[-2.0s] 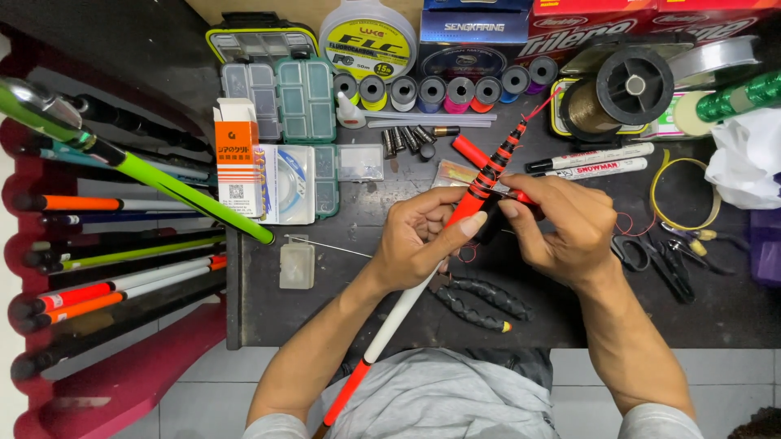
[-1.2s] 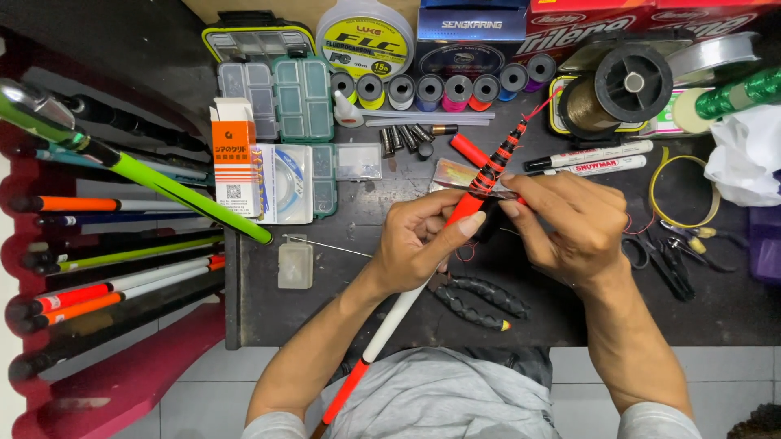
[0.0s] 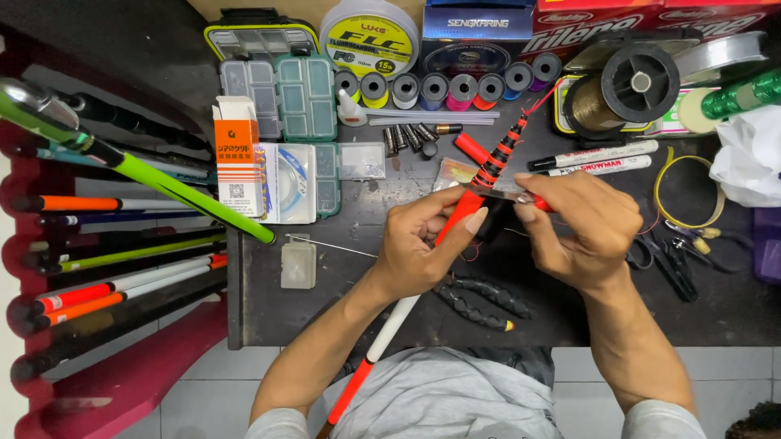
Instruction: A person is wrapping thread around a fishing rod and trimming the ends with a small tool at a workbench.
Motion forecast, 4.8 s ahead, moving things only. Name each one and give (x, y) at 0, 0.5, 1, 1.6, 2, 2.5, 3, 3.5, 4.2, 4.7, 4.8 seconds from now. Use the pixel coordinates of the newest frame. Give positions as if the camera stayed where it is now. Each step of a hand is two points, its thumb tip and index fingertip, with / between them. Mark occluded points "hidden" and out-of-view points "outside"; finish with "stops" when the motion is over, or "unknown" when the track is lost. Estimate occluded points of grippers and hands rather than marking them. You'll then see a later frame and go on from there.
orange and white telescopic fishing rod: (426, 274) (433, 281) (433, 282) (444, 287) (439, 294) (424, 288) stops
red-handled utility knife: (525, 198) (573, 166) (565, 191) (559, 194) (558, 193) (525, 200) (518, 201) (515, 200) (509, 203) stops
left hand: (475, 220)/(476, 197) (475, 226)/(482, 177) (481, 233)/(484, 193) (492, 252)/(493, 225) (496, 231)/(508, 217) (471, 224)/(482, 207) stops
right hand: (518, 203)/(516, 184) (567, 174)/(550, 160) (532, 185)/(528, 168) (520, 195)/(517, 193) (520, 192)/(515, 186) (522, 202)/(514, 188) (512, 202)/(508, 190) stops

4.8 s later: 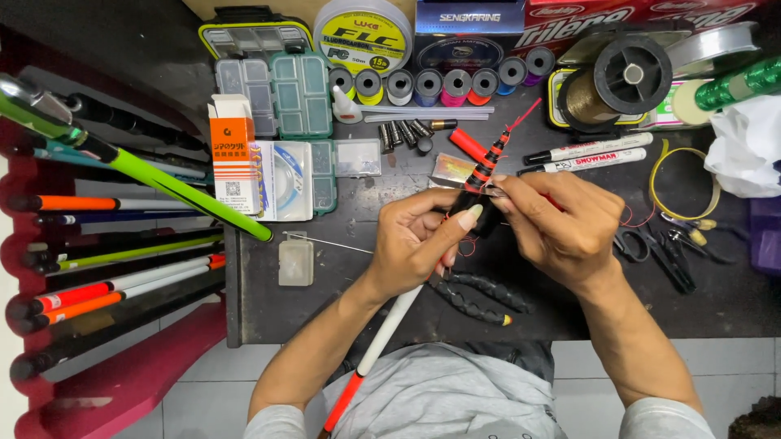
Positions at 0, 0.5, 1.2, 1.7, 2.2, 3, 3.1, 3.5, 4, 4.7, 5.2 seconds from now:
orange and white telescopic fishing rod: (419, 284) (418, 286) (433, 296) (431, 298) (420, 293) stops
red-handled utility knife: (502, 190) (518, 195) (556, 183) (551, 187) (528, 185) (516, 186) stops
left hand: (468, 216)/(475, 200) (470, 218)/(476, 195) (490, 239)/(495, 201) (489, 225)/(487, 220) (474, 216)/(477, 209) stops
right hand: (502, 192)/(499, 185) (514, 195)/(508, 180) (514, 181)/(508, 181) (508, 186)/(504, 178) (528, 186)/(514, 172) (514, 188)/(507, 176) (514, 188)/(506, 176) (515, 188)/(509, 174) (515, 187)/(508, 175) (517, 187)/(513, 184) (513, 185)/(510, 182)

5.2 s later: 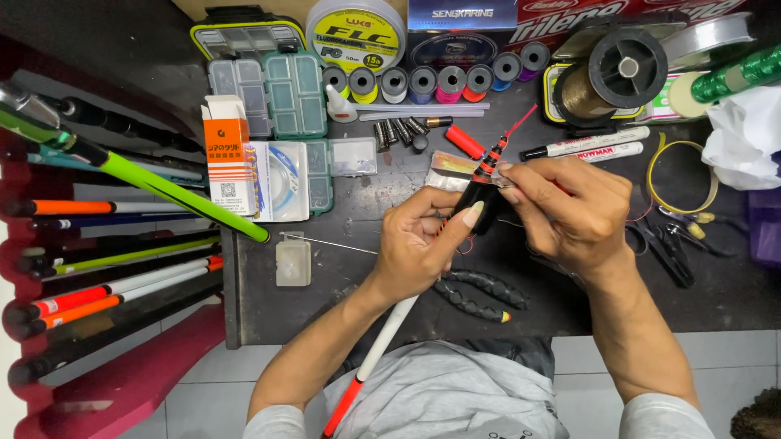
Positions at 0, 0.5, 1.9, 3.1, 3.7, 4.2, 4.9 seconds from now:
red-handled utility knife: (506, 184) (561, 181) (541, 189) (507, 186) (503, 187) stops
right hand: (507, 182)/(505, 178) (521, 180)/(519, 164) (497, 194)/(502, 193) (505, 189)/(496, 174) (501, 191)/(494, 174) (503, 190)/(496, 176) (506, 189)/(500, 179)

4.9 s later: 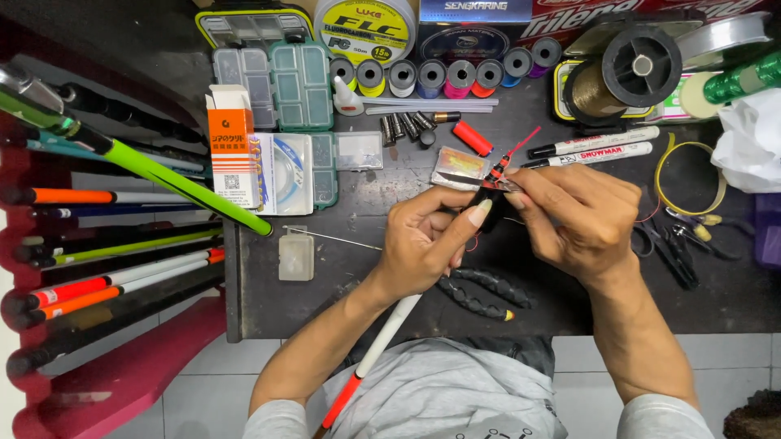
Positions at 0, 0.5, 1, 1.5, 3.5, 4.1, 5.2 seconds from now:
red-handled utility knife: (509, 187) (517, 183) (553, 190) (558, 188) (517, 185) (510, 187) (517, 179)
left hand: (480, 216)/(482, 209) (478, 210)/(473, 205) (490, 226)/(496, 201) (491, 226)/(499, 195) (479, 212)/(488, 194) (480, 215)/(489, 194) (474, 214)/(475, 194)

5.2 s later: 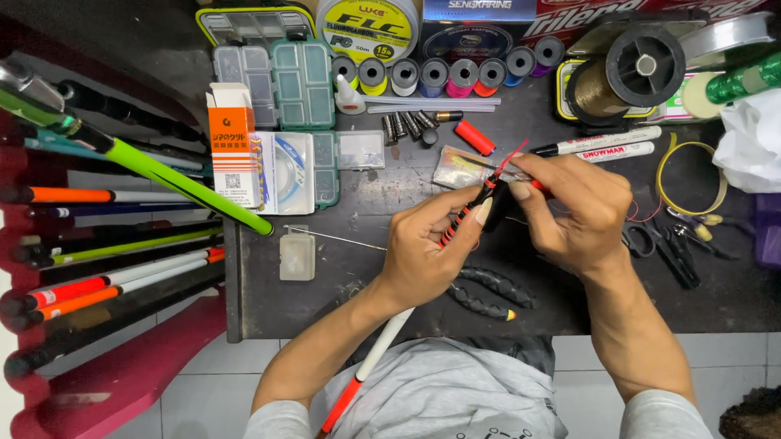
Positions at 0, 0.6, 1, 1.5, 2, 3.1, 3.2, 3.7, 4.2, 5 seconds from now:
red-handled utility knife: (522, 178) (533, 182) (519, 187) (516, 185) (515, 187) (507, 188) (507, 188) (506, 187) (551, 185) (566, 193)
left hand: (478, 214)/(479, 193) (489, 212)/(490, 195) (488, 212)/(489, 196) (485, 212)/(486, 196) (485, 212)/(486, 195) (483, 208)/(482, 192) (481, 209)/(484, 195) (478, 209)/(479, 194) (484, 212)/(489, 198) (501, 220)/(506, 204)
right hand: (513, 180)/(509, 162) (541, 180)/(510, 168) (522, 190)/(503, 177) (521, 187)/(505, 175) (520, 189)/(504, 177) (510, 192)/(500, 174) (510, 193)/(500, 176) (508, 191)/(497, 176) (521, 187)/(514, 169) (525, 179)/(520, 177)

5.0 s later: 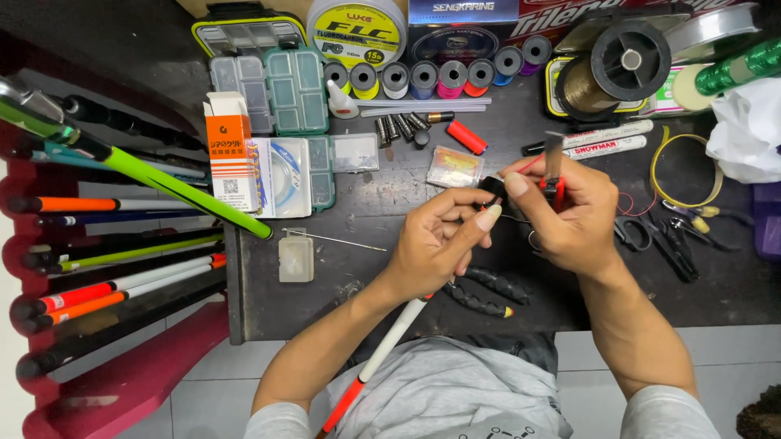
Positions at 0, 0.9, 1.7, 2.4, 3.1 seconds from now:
orange and white telescopic fishing rod: (422, 298) (412, 306) (405, 303) stops
red-handled utility knife: (552, 187) (542, 173) (514, 174) (514, 174) (505, 179)
left hand: (489, 215)/(494, 200) (481, 214)/(487, 208) (472, 207)/(483, 200) stops
right hand: (511, 174)/(506, 172) (532, 174)/(511, 163) (508, 176)/(501, 166) stops

